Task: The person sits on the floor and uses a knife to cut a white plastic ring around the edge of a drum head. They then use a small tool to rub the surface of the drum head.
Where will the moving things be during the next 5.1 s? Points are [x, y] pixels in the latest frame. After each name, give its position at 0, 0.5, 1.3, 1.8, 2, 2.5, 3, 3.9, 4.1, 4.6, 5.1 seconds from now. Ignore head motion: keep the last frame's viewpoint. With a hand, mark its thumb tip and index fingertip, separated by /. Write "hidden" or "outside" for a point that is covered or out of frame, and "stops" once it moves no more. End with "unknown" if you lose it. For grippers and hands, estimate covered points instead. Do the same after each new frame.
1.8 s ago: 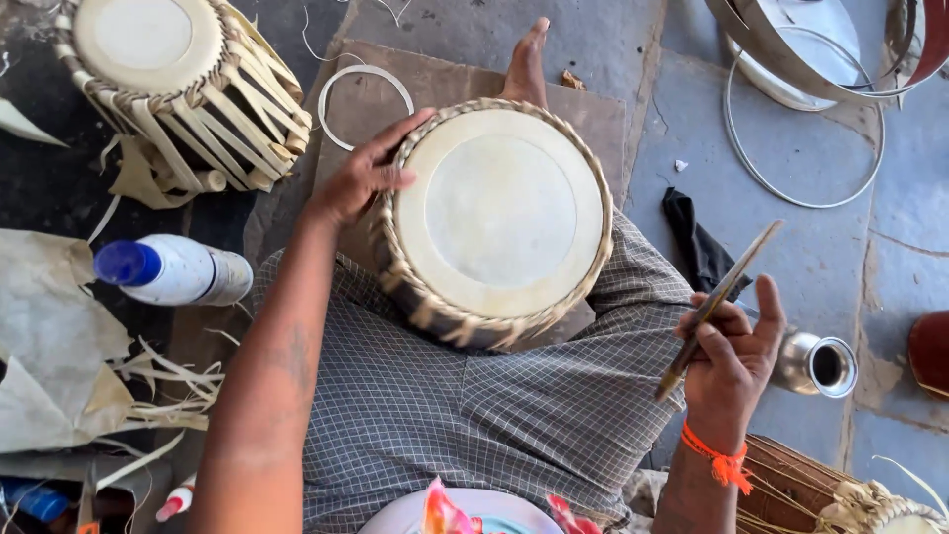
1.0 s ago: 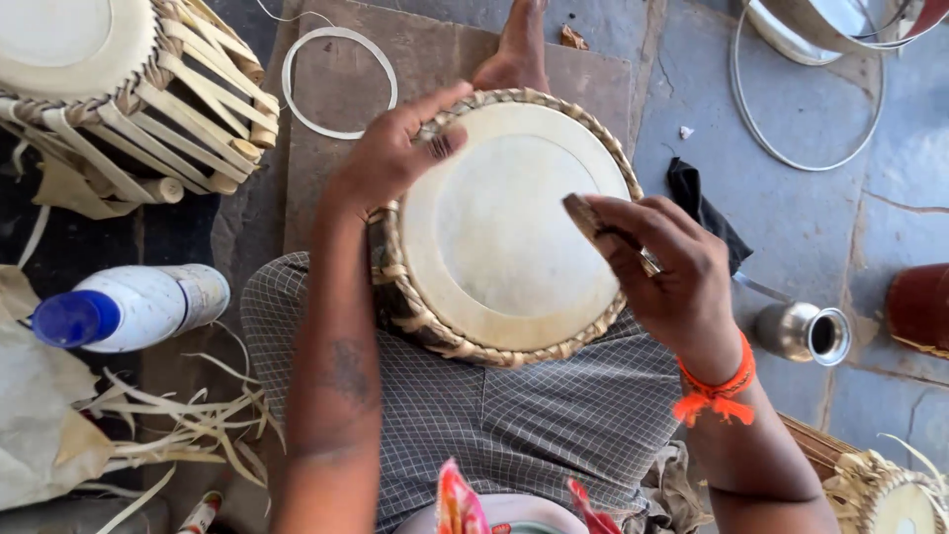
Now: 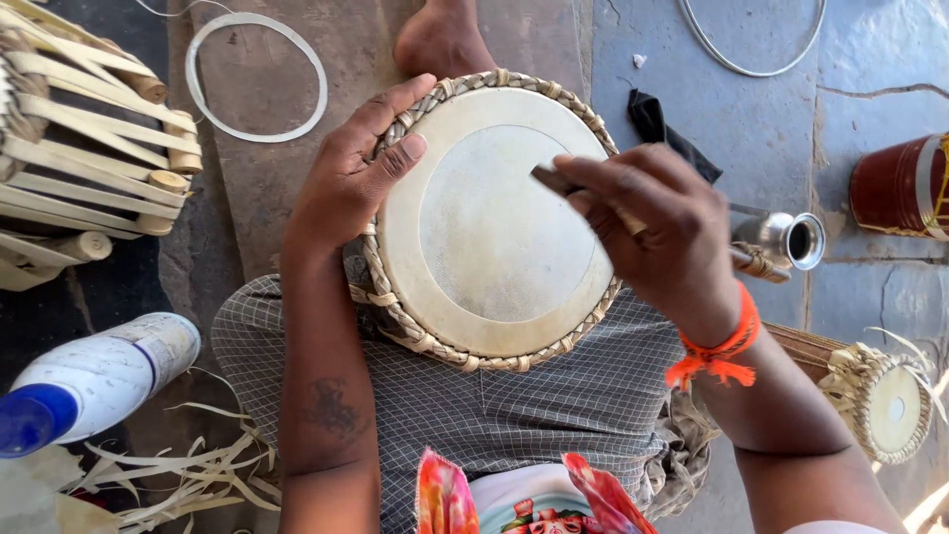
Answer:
large tabla drum with cream head and dark shell: [495, 223] [497, 233] [505, 236] [503, 232] [506, 229] [507, 238] [496, 243] [486, 226] [491, 215] stops
long metal scraping knife with wrapped handle: [660, 230] [633, 229] [629, 249] [611, 258] [623, 226] [613, 221] [600, 276] [634, 255] [630, 232] [615, 206] [602, 212]
left hand: [423, 144]/[424, 85] [427, 143]/[428, 90] [421, 133]/[427, 98] [414, 131]/[421, 96] [417, 131]/[424, 96] [427, 141]/[426, 101] [400, 143]/[401, 106] [400, 100]/[368, 62] [442, 101]/[417, 70] [437, 106]/[410, 81] [434, 105]/[403, 72]
right hand: [571, 196]/[565, 164] [507, 207]/[479, 183] [504, 225]/[469, 208] [492, 241]/[455, 222] [506, 212]/[467, 189] [502, 226]/[461, 202] [493, 255]/[464, 238] [495, 235]/[471, 217] [496, 215]/[464, 190] [482, 229]/[444, 208] [471, 223]/[437, 213]

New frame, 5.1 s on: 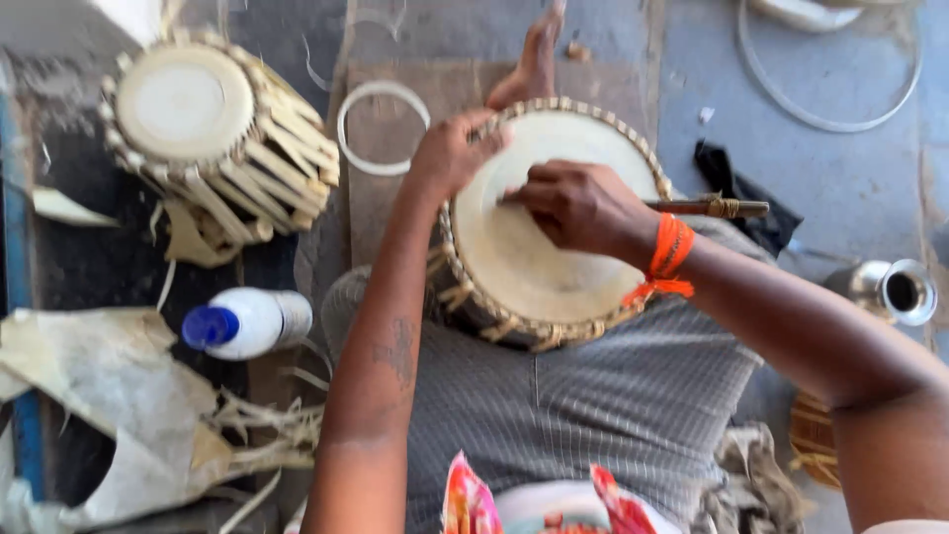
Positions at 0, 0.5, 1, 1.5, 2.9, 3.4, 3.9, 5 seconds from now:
large tabla drum with cream head and dark shell: [552, 223] [543, 199] [542, 187] [553, 196] [550, 199] [533, 213] [544, 205] [538, 205]
long metal scraping knife with wrapped handle: [641, 206] [631, 224] [671, 229] [655, 229] [638, 229] [662, 246] [654, 248] [687, 226]
left hand: [512, 132]/[492, 113] [492, 114]/[467, 98] [474, 118]/[427, 91] [524, 116]/[494, 87] [523, 117]/[495, 90] [528, 124]/[497, 82] [543, 125]/[513, 84] [523, 114]/[480, 81]
right hand: [532, 214]/[506, 203] [521, 229]/[498, 218] [579, 201]/[571, 185] [546, 225]/[526, 210] [519, 233]/[505, 222] [555, 223]/[542, 212] [542, 239]/[525, 225] [572, 206]/[568, 197]

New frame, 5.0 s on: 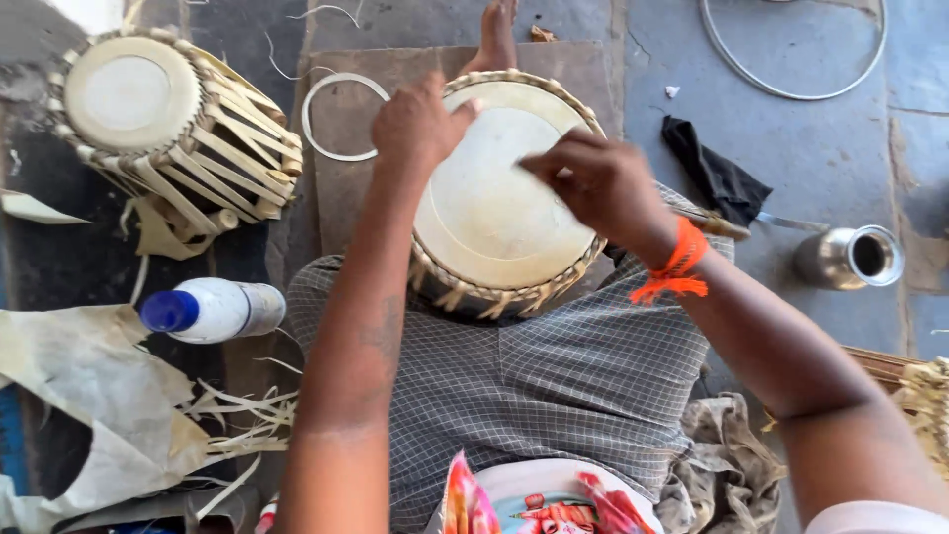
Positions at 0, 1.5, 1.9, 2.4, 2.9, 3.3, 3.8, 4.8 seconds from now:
large tabla drum with cream head and dark shell: [507, 193] [511, 190] [498, 200] [507, 186] [500, 198] [511, 189] [504, 183] [498, 172]
long metal scraping knife with wrapped handle: [641, 199] [613, 210] [628, 197] [620, 188] [605, 169] [607, 167] [625, 190] [636, 179]
left hand: [483, 104]/[440, 75] [500, 102]/[470, 65] [491, 107]/[454, 78] [500, 97]/[464, 75] [501, 99]/[469, 74] [503, 101]/[471, 72] [473, 89]/[435, 64] [464, 187]/[438, 140]
right hand: [527, 188]/[523, 180] [520, 236]/[495, 221] [527, 179]/[512, 169] [510, 185]/[498, 167] [501, 190]/[481, 175] [500, 191]/[482, 176] [518, 199]/[501, 188] [533, 156]/[525, 144]

